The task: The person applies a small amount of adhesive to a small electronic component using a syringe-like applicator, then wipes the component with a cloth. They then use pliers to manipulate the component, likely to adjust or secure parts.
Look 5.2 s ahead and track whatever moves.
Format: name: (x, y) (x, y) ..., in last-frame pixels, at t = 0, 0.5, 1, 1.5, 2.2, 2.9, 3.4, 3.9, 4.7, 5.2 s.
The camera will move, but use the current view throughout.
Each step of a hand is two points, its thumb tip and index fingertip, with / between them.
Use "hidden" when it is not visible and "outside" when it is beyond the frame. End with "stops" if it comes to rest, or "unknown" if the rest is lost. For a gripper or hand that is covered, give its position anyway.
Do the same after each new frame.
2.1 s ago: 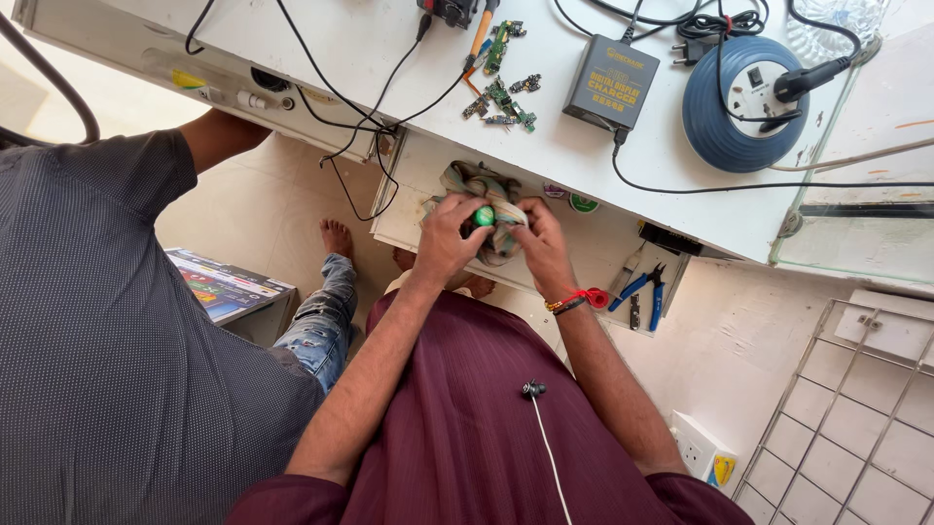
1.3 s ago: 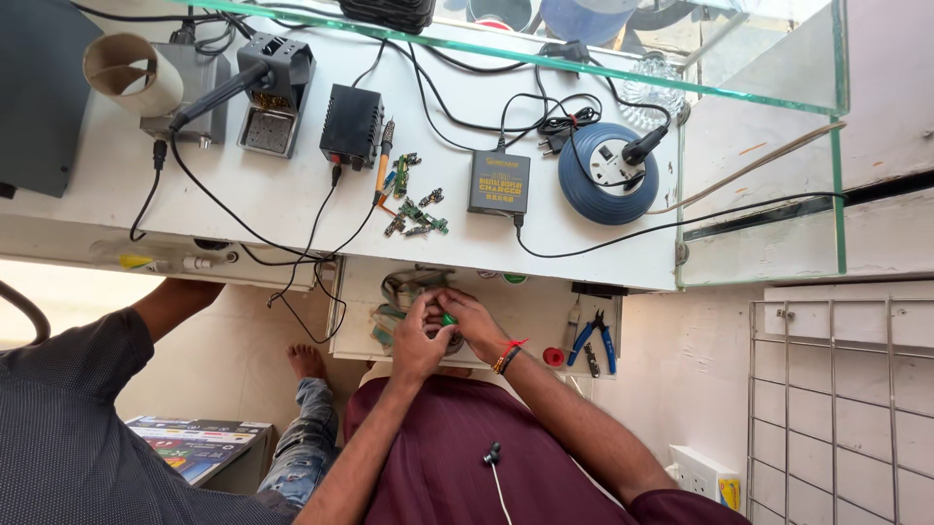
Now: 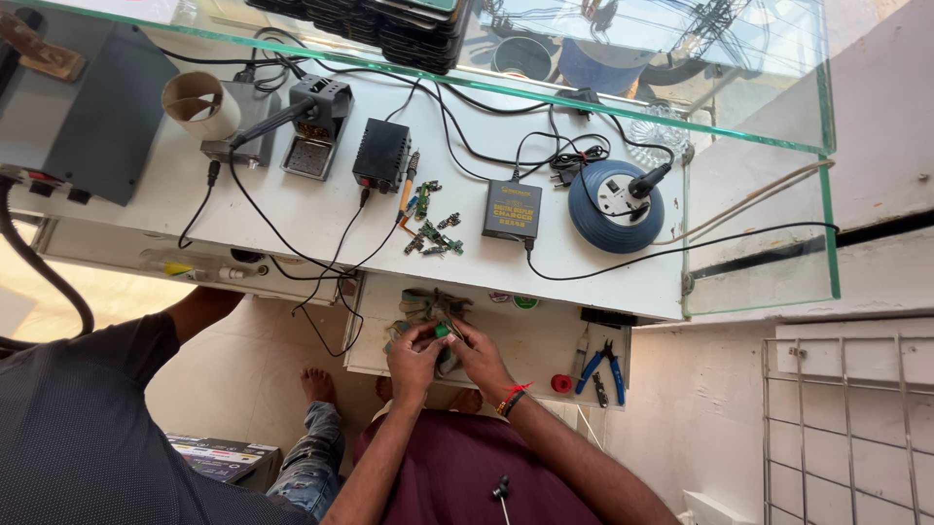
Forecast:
small green round container: (441, 331) (431, 328) (432, 324) (434, 320) (443, 319) (452, 317) (496, 324) (544, 298) (547, 297) (542, 277)
left hand: (446, 337)/(438, 322) (434, 331)/(424, 315) (428, 328)/(421, 313) (438, 331)/(430, 315) (432, 321)/(430, 310) (445, 323)/(442, 307) (485, 326)/(471, 307) (470, 329)/(468, 326) (460, 340)/(449, 325) (460, 333)/(452, 322)
right hand: (449, 336)/(441, 317) (445, 337)/(433, 320) (451, 335)/(436, 323) (446, 315)/(440, 310) (437, 331)/(432, 311) (443, 354)/(443, 316) (494, 331)/(499, 310) (536, 312)/(543, 292) (538, 309)/(549, 285) (540, 306)/(546, 281)

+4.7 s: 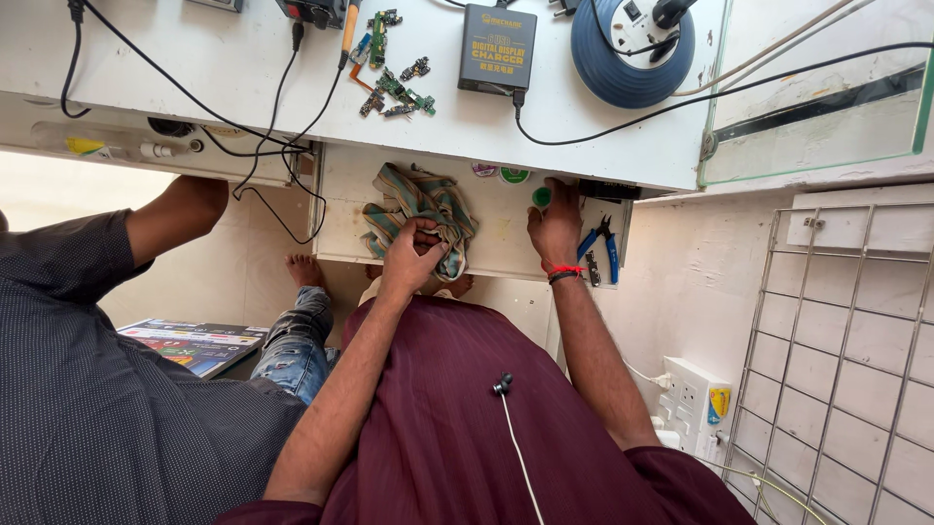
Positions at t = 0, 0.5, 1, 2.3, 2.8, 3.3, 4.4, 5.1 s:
small green round container: (541, 195) (537, 172) stops
striped cloth rag: (422, 213) (422, 213) (422, 213) (422, 213) (417, 234) (412, 218) (396, 214) (404, 223)
blue-labelled syringe applicator: (572, 241) (572, 241) (586, 223) (385, 255) (367, 263) (355, 233) (378, 229) (388, 222)
left hand: (446, 245)/(434, 228) (446, 237)/(437, 225) (428, 214)/(430, 212) (409, 248)/(411, 235) (388, 257)/(385, 249) (379, 234)/(378, 228) (398, 219)/(404, 249) (412, 228)/(397, 216)
right hand: (533, 210)/(547, 182) (536, 207)/(544, 177) (579, 225)/(592, 232) (452, 245)/(455, 239) (439, 232)/(435, 206) (441, 215)/(443, 210) (418, 201)/(414, 202) (421, 199)/(423, 197)

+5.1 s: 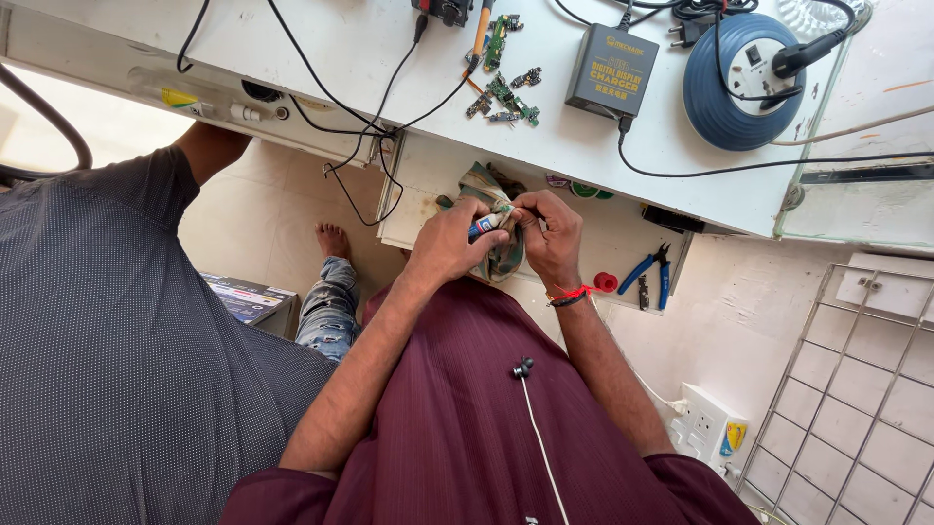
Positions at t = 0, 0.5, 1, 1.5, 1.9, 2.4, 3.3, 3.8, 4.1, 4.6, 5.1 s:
striped cloth rag: (493, 226) (490, 229) (490, 236) (491, 236) (491, 235) (496, 235) (482, 232) (492, 226) (476, 236) (478, 206) (486, 234)
blue-labelled syringe applicator: (485, 225) (475, 222) (483, 225) (475, 227) (482, 223) (481, 220) (482, 221) (490, 213) (464, 192) (499, 216) (487, 202)
left hand: (496, 231)/(481, 216) (489, 227)/(473, 206) (494, 228)/(485, 208) (488, 234)/(473, 213) (483, 236)/(482, 211) (480, 237)/(473, 212) (492, 231)/(490, 216) (495, 227)/(488, 208) (489, 208)/(461, 193) (496, 226)/(494, 222) (485, 209)/(486, 197)
right hand: (517, 206)/(519, 205) (512, 208)/(514, 205) (516, 206)/(517, 206) (519, 203)/(519, 203) (522, 203)/(522, 203) (531, 207)/(530, 207) (502, 211)/(497, 203) (523, 191)/(522, 182) (485, 219)/(481, 200) (511, 199)/(507, 187) (502, 209)/(513, 189)

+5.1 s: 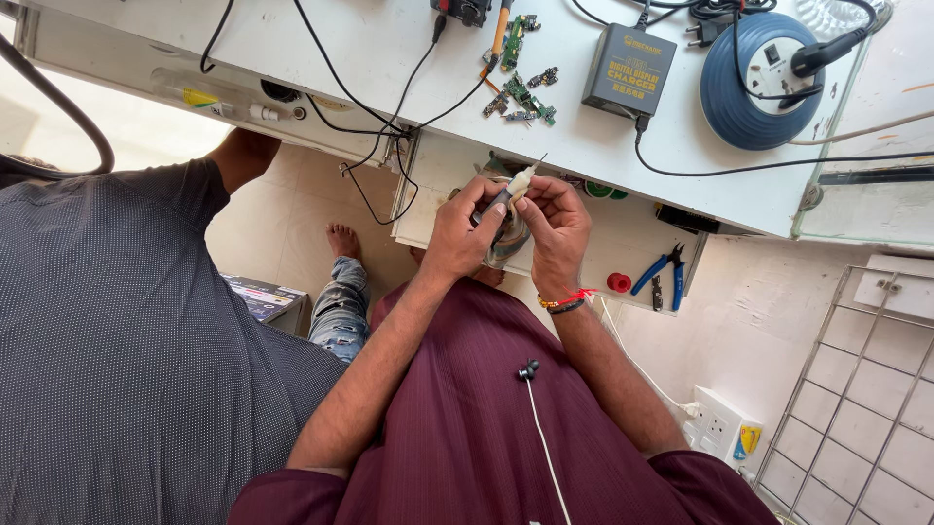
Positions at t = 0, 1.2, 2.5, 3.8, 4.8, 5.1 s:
blue-labelled syringe applicator: (505, 195) (513, 193) (507, 185) (498, 186) (492, 177) (504, 199)
left hand: (503, 202)/(504, 191) (522, 200)/(514, 187) (511, 194)/(502, 185) (479, 188)/(499, 179) (476, 181)/(490, 163) (505, 209)/(512, 186)
right hand: (519, 203)/(531, 183) (539, 176)/(514, 176) (540, 175)/(545, 174) (519, 175)/(526, 174) (495, 205)/(497, 184) (538, 176)/(550, 161)

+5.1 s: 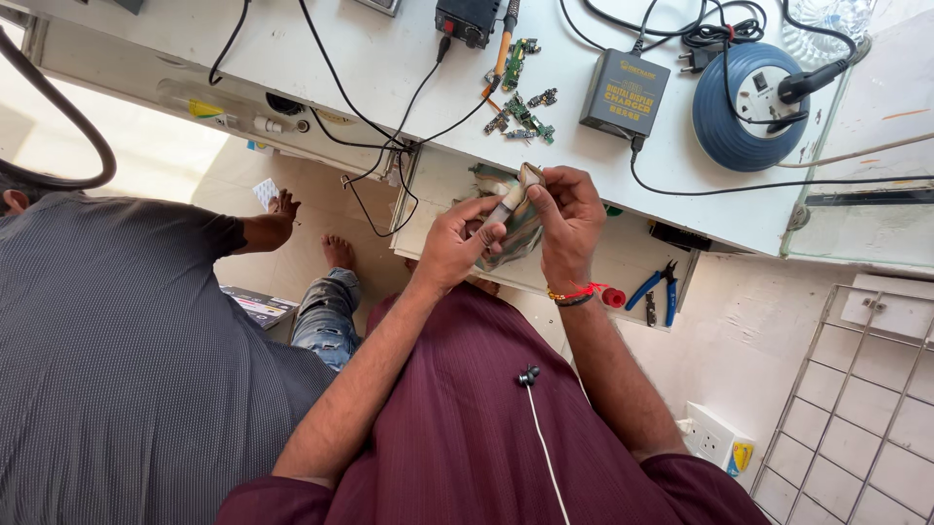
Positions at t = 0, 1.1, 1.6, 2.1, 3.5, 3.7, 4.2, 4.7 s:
striped cloth rag: (514, 226) (523, 241) (519, 254) (507, 271) (520, 326) (507, 329) (515, 315) (521, 315)
blue-labelled syringe applicator: (501, 211) (519, 207) (505, 231) (492, 232) (517, 280) (513, 264) (513, 267) (510, 250)
left hand: (501, 222)/(508, 200) (512, 218)/(523, 174) (501, 238)/(501, 200) (488, 239)/(482, 202) (519, 289)/(522, 263) (513, 271)/(521, 237) (503, 259)/(515, 232) (502, 261)/(492, 250)
right hand: (533, 190)/(545, 176) (530, 221)/(536, 200) (521, 249)/(514, 221) (522, 273)/(507, 252) (571, 295)/(560, 300) (558, 278)/(548, 284) (552, 272)/(540, 276) (570, 290)/(543, 253)

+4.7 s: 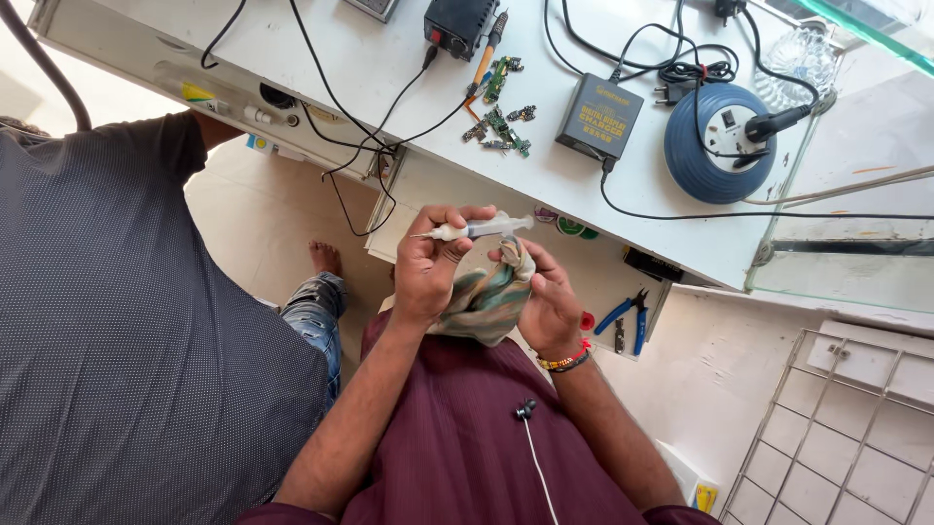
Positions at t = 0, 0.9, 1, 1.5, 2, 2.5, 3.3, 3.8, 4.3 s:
striped cloth rag: (486, 299) (500, 304) (486, 330) (485, 335) (485, 305) (503, 296) (493, 288) (493, 291) (509, 289)
blue-labelled syringe applicator: (479, 227) (489, 276) (485, 302) (475, 293) (437, 253) (486, 254) (468, 248) (474, 240) (500, 234)
left hand: (470, 238)/(461, 226) (483, 287)/(481, 283) (470, 298)/(460, 293) (456, 274)/(459, 267) (400, 226)/(402, 225) (488, 221)/(478, 223) (463, 189)/(456, 198) (472, 209)/(462, 184) (502, 225)/(503, 179)
right hand: (536, 277)/(515, 240) (501, 301)/(490, 288) (501, 328)/(486, 320) (503, 317)/(485, 320) (513, 304)/(513, 290) (503, 280)/(508, 272) (494, 276)/(526, 266) (498, 275)/(514, 264) (523, 268)/(548, 267)

